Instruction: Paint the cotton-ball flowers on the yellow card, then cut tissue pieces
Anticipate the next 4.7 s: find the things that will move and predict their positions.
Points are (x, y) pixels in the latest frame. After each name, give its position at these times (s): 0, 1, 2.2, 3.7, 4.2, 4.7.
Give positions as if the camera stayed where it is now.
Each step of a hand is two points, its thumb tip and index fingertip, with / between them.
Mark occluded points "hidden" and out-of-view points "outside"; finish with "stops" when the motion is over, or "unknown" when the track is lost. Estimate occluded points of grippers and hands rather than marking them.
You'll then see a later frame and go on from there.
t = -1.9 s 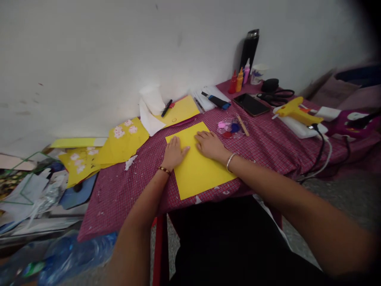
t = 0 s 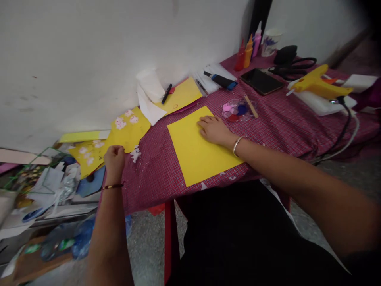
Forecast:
magenta checked tablecloth: (244, 135) hidden (230, 144) hidden hidden (223, 140)
right hand: (200, 130)/(197, 125) (201, 131)/(198, 125) (202, 131)/(200, 125) (222, 167)/(213, 156) (190, 148)/(185, 139) (182, 148)/(175, 139)

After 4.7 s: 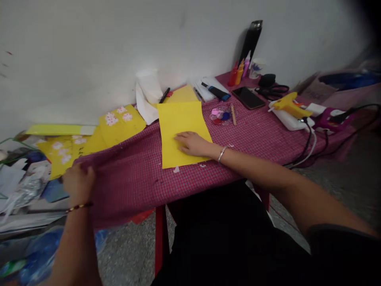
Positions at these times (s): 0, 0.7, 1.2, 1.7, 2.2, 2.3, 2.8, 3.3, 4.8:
plain yellow card sheet: (183, 133) (189, 144) (183, 125) (194, 133) (204, 140) (201, 142) (203, 143) (201, 145) (201, 149)
magenta checked tablecloth: (223, 141) (231, 151) (233, 150) (231, 160) (242, 160) (245, 161) (239, 144) stops
left hand: (96, 165)/(94, 164) (148, 143)/(147, 142) (147, 133)/(146, 128) (136, 141)/(138, 141) unknown
right hand: (179, 148)/(173, 139) (185, 112)/(180, 107) (198, 88)/(198, 91) unknown

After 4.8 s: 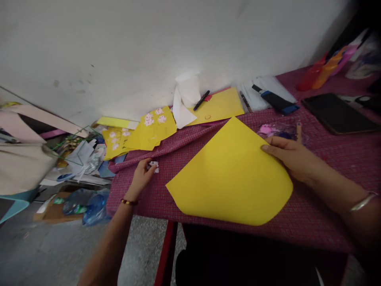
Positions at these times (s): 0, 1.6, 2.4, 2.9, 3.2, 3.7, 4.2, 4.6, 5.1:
plain yellow card sheet: (232, 176) hidden (241, 120) (243, 114) (255, 109) (260, 115) (272, 111) (249, 129) (224, 191)
small white paper scraps: hidden hidden (254, 204) (323, 192) (327, 195) hidden hidden hidden hidden
left hand: (154, 166)/(153, 160) (208, 196)/(209, 198) (235, 202)/(233, 207) (291, 187)/(286, 190) (289, 192)/(291, 187) (242, 185)/(235, 186) (178, 156)/(172, 128) (219, 126)/(219, 140) (213, 167)/(214, 173)

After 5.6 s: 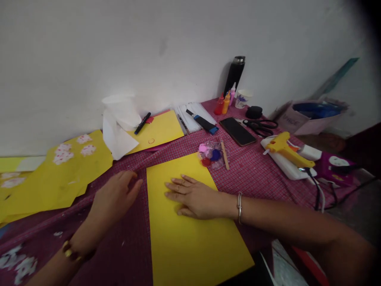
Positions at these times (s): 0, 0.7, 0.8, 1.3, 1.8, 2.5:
plain yellow card sheet: (190, 218) (186, 210) stops
magenta checked tablecloth: (235, 184) (231, 177) (229, 175) (235, 184) stops
left hand: (143, 182)/(138, 184) (157, 143)/(153, 147) (157, 141)/(152, 146) (172, 177)/(174, 170) (183, 220)/(189, 204) (188, 235)/(197, 215)

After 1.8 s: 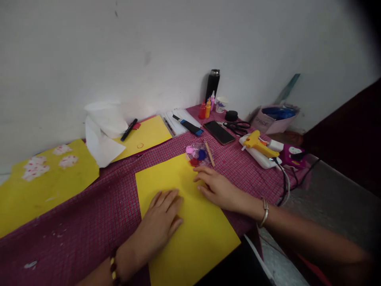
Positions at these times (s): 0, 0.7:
left hand: (178, 217)/(183, 202) (184, 232)/(191, 211)
right hand: (200, 187)/(194, 185) (200, 162)/(201, 166)

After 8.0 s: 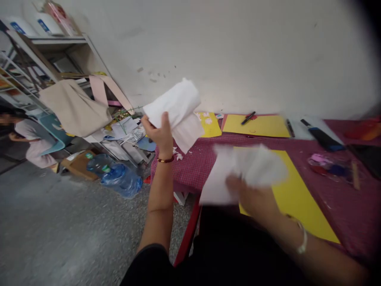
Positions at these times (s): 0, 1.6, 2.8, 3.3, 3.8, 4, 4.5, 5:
white tissue roll: (173, 103) (212, 120) (201, 142) (201, 159) (209, 207) (218, 212) (212, 209) (184, 195)
white tissue piece: (241, 172) (239, 164) stops
white tissue piece: hidden (229, 165) (229, 156) (225, 177) (264, 202) (280, 215) (261, 176) (250, 153)
left hand: (162, 111)/(152, 109) (199, 121)/(201, 120) (199, 148)/(202, 144) (224, 180)/(200, 158) (205, 202)/(207, 194) (218, 208)/(213, 195) (216, 207)/(208, 197) (195, 185)/(199, 183)
right hand: (220, 163)/(212, 161) (226, 172)/(226, 178) (228, 158)/(218, 157) (231, 184)/(221, 177) (281, 184)/(270, 185) (298, 199)/(284, 198) unknown

